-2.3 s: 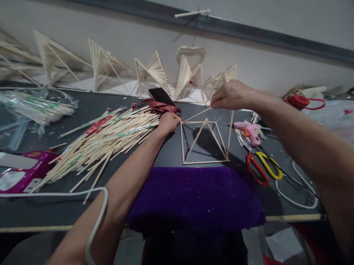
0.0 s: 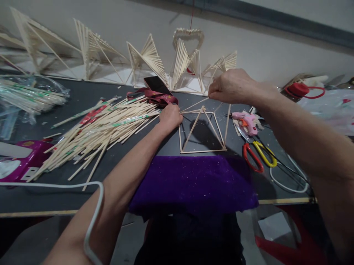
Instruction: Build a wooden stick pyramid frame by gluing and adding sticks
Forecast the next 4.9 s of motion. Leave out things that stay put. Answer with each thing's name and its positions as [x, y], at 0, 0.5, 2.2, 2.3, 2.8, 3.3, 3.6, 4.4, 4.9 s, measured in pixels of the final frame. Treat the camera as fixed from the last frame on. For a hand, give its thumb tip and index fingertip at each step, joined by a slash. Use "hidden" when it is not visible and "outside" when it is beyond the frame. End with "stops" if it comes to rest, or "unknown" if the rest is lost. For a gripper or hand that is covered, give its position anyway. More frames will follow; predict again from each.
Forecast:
thin wooden stick: [195, 105] [194, 104] [193, 105] [193, 105] [193, 106] [192, 101] [192, 101] [209, 90] [209, 94]
left hand: [179, 115]/[179, 113] [179, 115]/[179, 113] [175, 111]/[179, 109] [175, 113]/[178, 111] [175, 104]/[180, 102] [203, 90]/[208, 79] [203, 102]/[206, 100] [206, 98]/[206, 98] [205, 99]/[207, 99]
right hand: [210, 96]/[210, 97] [210, 93]/[209, 95] [208, 94]/[213, 98] [208, 94]/[213, 99] [211, 95]/[213, 97] [213, 94]/[213, 98] [209, 93]/[208, 95] [217, 120]/[211, 118] [207, 110]/[201, 108]

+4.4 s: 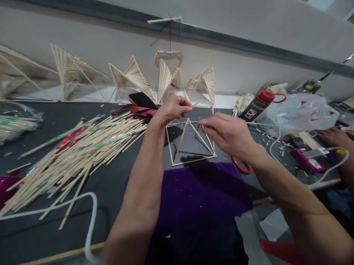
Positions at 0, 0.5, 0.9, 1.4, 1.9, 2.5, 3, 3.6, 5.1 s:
left hand: [192, 112]/[192, 112] [190, 113]/[192, 113] [191, 113]/[193, 113] [190, 112]/[192, 112] [191, 112]/[192, 110] [190, 112]/[191, 111] [190, 111]/[191, 111] [189, 112]/[191, 111] [194, 113]/[199, 107]
right hand: [203, 132]/[197, 131] [193, 124]/[187, 122] [191, 122]/[185, 122] [191, 120]/[187, 124] [194, 119]/[189, 124] [193, 121]/[187, 125] [190, 119]/[190, 125] [194, 120]/[191, 125] [209, 109]/[205, 108]

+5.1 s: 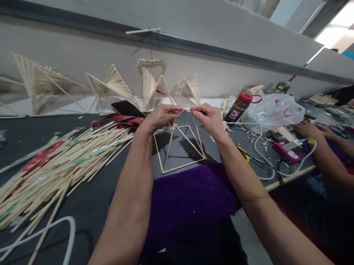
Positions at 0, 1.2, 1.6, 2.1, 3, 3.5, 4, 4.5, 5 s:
left hand: [180, 118]/[186, 111] [181, 113]/[186, 112] [180, 114]/[186, 113] [184, 116]/[189, 115] stops

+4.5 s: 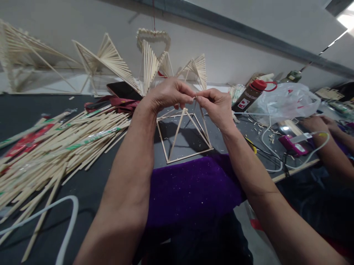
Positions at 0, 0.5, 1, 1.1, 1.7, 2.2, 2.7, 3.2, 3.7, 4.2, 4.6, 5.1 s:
pink hot glue gun: [211, 116] [211, 116] [211, 116] [211, 116] [211, 116] [219, 115] [224, 115] [233, 109] [244, 97] [228, 102] [208, 123] [208, 122]
left hand: [193, 103]/[196, 100] [192, 104]/[197, 101] [191, 105]/[195, 106] [191, 106]/[191, 107] [193, 106]/[186, 108] [194, 105]/[191, 108] [194, 106]/[197, 105] stops
right hand: [198, 98]/[194, 98] [197, 98]/[193, 98] [197, 98]/[193, 98] [198, 98]/[193, 99] [197, 98]/[193, 99] [201, 96]/[198, 95] [226, 121]/[227, 124] [234, 114]/[234, 117] [245, 102]/[240, 104] [229, 120]/[234, 98] [219, 133]/[210, 116] [220, 129]/[208, 118]

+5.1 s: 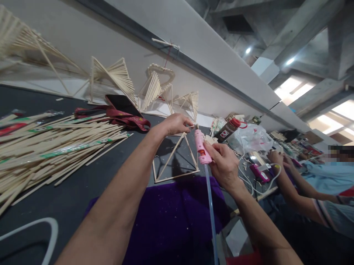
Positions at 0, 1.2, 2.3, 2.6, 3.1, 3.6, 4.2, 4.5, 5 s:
pink hot glue gun: [203, 147] [227, 135] [210, 142] stops
right hand: [210, 154]/[203, 143] [225, 138]/[225, 141] [205, 129]/[203, 126] [197, 123]/[196, 123] [197, 124]/[196, 124] [196, 124]/[193, 125] stops

